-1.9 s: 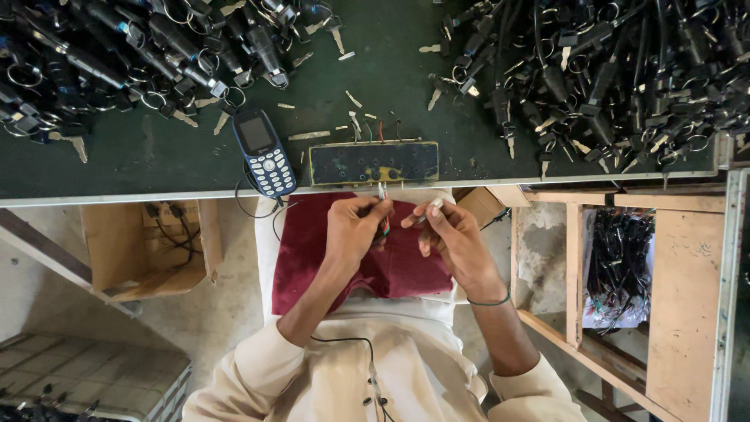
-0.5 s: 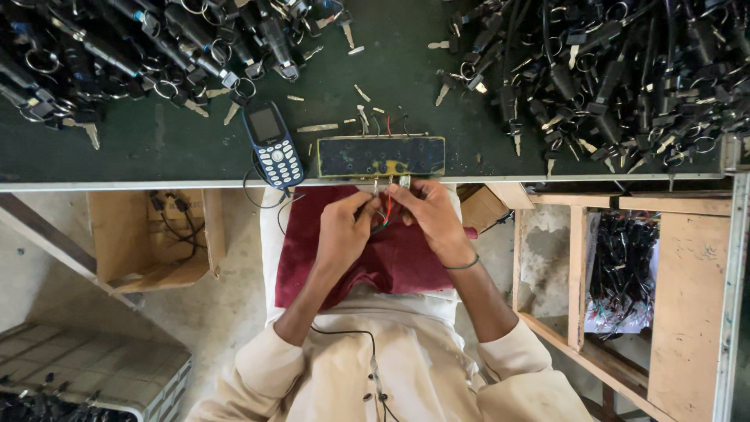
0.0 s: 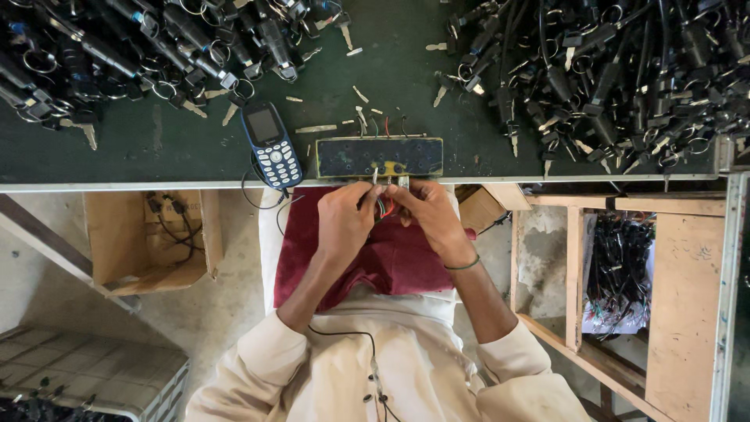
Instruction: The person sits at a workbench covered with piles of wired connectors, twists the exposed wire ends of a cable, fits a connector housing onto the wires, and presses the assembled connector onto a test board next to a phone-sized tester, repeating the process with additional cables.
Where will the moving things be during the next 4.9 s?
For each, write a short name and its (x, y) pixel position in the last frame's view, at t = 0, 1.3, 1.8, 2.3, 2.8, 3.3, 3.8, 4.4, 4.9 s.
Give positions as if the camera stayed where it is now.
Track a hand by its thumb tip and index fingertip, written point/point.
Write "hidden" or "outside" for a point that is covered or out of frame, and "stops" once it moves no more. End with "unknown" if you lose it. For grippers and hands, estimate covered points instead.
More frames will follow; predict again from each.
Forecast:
black ignition switch with wired cable: (382, 213) (373, 218) (388, 252) (378, 239) (383, 237) (382, 235) (379, 226) (366, 134) hidden
black-headed keys on a ring: hidden hidden (430, 272) (451, 266) (466, 241) (489, 203) (457, 200) hidden hidden
left hand: (375, 188)/(373, 191) (371, 180)/(376, 189) (358, 194)/(359, 194) (402, 269)/(420, 244) (415, 263)/(409, 242) (407, 256)/(408, 230) (397, 253)/(397, 228) (368, 104)/(372, 99) (231, 209)/(217, 198)
right hand: (391, 186)/(387, 198) (350, 230)/(347, 217) (421, 267)/(413, 265) (437, 265)/(440, 256) (546, 229)/(551, 204) (480, 203)/(474, 190) (432, 210)/(430, 200) (662, 210)/(657, 179) (463, 239)/(466, 236)

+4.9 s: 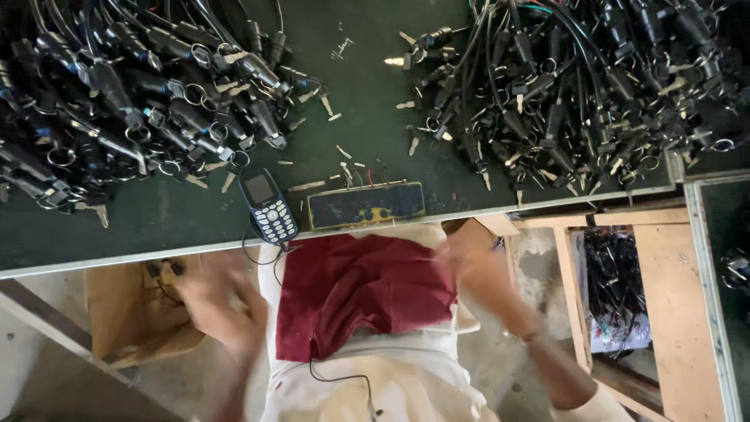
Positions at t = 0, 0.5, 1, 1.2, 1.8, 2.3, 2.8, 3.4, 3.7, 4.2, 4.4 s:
black ignition switch with wired cable: hidden hidden (519, 85) (539, 116) (393, 261) (398, 273) (384, 293) (394, 288) stops
left hand: (232, 267)/(219, 258) (289, 340)/(268, 280) (336, 321)/(339, 302) (360, 296)/(355, 255) (399, 264)/(414, 272) (398, 275)/(427, 278) (389, 267)/(402, 266) (401, 277)/(405, 287) (401, 280)/(401, 296) (392, 277)/(394, 295) (395, 279)/(393, 298)
right hand: (459, 270)/(462, 268) (460, 322)/(445, 309) (518, 87)/(508, 91) (525, 187)/(495, 180) (408, 234)/(401, 223) (413, 245)/(399, 224) (435, 273)/(421, 275) (410, 264)/(404, 263) (412, 262)/(403, 266) (398, 270)/(396, 276) (402, 260)/(397, 261)

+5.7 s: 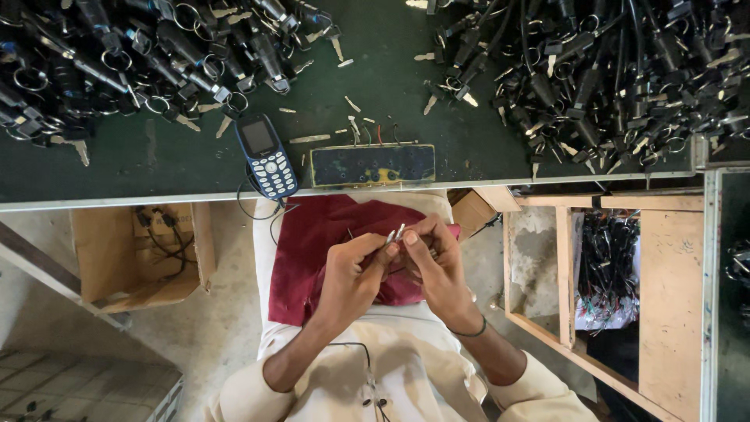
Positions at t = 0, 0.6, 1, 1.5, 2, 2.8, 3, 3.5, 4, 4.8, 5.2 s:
black ignition switch with wired cable: (391, 258) (391, 258) (375, 252) (370, 262) (372, 266) (369, 270) (370, 270) (373, 268) (375, 266) (367, 262) (367, 262)
left hand: (391, 248)/(390, 254) (392, 253)/(391, 253) (381, 235)/(386, 245) (385, 200)/(388, 207) (384, 204)/(383, 213) (382, 196)/(381, 203) (381, 197)/(381, 202) (366, 211)/(363, 214) (371, 212)/(367, 215) (370, 197)/(370, 201) (364, 195)/(361, 218)
right hand: (412, 235)/(413, 241) (410, 236)/(411, 243) (418, 237)/(401, 216) (424, 219)/(410, 216) (416, 210)/(401, 213) (397, 205)/(389, 214) (396, 198)/(386, 208) (383, 198)/(380, 203) stops

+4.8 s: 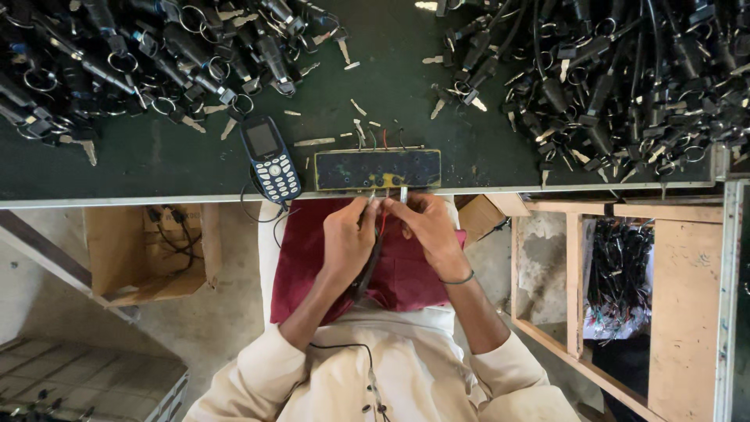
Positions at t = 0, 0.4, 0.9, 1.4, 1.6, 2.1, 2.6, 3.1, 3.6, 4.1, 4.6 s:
black ignition switch with wired cable: (370, 265) (371, 265) (364, 259) (360, 255) (358, 248) (383, 257) (362, 242) (371, 244) (373, 225) (365, 227) (365, 231)
black-headed keys on a ring: hidden hidden hidden hidden hidden hidden hidden (438, 255) (463, 196) (429, 216) (463, 214)
left hand: (375, 200)/(375, 204) (369, 198)/(366, 221) (370, 189)/(377, 212) (369, 177)/(383, 196) (378, 189)/(382, 217) (368, 174)/(383, 190) (398, 275)/(424, 246) (417, 270)/(421, 249) (410, 251)/(409, 228) (399, 243)/(399, 222) (404, 245)/(396, 234)
right hand: (391, 203)/(386, 208) (388, 202)/(387, 207) (363, 259)/(348, 247) (354, 286)/(339, 273) (351, 279)/(346, 258) (437, 283)/(428, 267) (416, 264)/(415, 272) (459, 269)/(447, 255) (451, 216)/(431, 206) (417, 214)/(413, 203) (452, 214)/(452, 201)

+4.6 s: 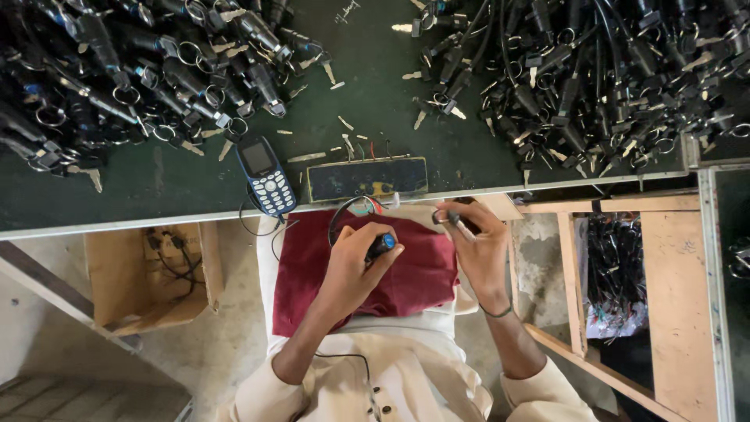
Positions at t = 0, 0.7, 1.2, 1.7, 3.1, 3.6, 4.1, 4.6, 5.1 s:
black ignition switch with wired cable: (361, 240) (361, 240) (358, 244) (357, 246) (459, 350) hidden hidden hidden hidden
black-headed keys on a ring: (455, 218) (436, 244) (425, 255) (429, 261) (505, 345) hidden hidden hidden hidden
left hand: (400, 251)/(391, 241) (401, 252)/(393, 232) (393, 259)/(389, 242) (394, 263)/(387, 252) (460, 374)/(481, 345) (166, 83)/outside (338, 272)/(348, 245) (376, 274)/(382, 253) (382, 221)/(359, 170)
right hand: (444, 218)/(443, 206) (431, 239)/(425, 226) (428, 260)/(414, 229) (444, 276)/(424, 245) (556, 210)/(540, 204) (612, 171)/(592, 169) outside outside (455, 165)/(447, 158)

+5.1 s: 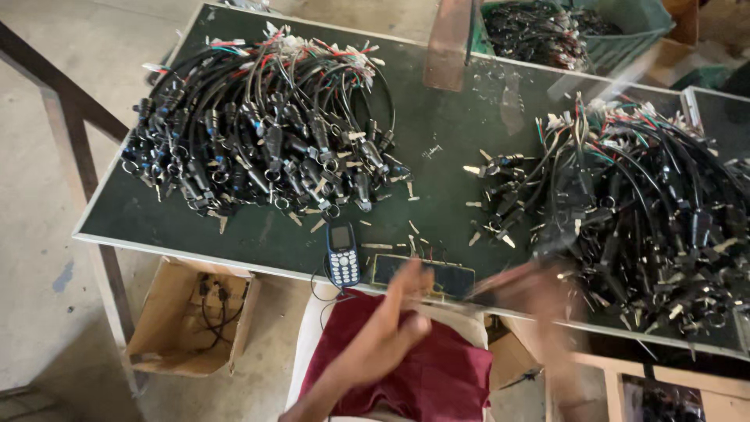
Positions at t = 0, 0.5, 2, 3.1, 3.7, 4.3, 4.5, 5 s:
black ignition switch with wired cable: (568, 229) (420, 332) (408, 377) (408, 374) (409, 386) (408, 377) stops
left hand: (425, 315)/(416, 264) (418, 327)/(421, 308) (422, 347)/(423, 364) (417, 335)/(434, 348) (424, 348)/(426, 355) (419, 307)/(418, 321) (423, 304)/(425, 313) (425, 303)/(424, 311)
right hand: (499, 285)/(493, 277) (455, 325)/(436, 318) (446, 337)/(434, 333) (445, 340)/(437, 332) (435, 336)/(429, 341) (460, 337)/(450, 322) (468, 332)/(451, 334) (431, 310)/(427, 335)

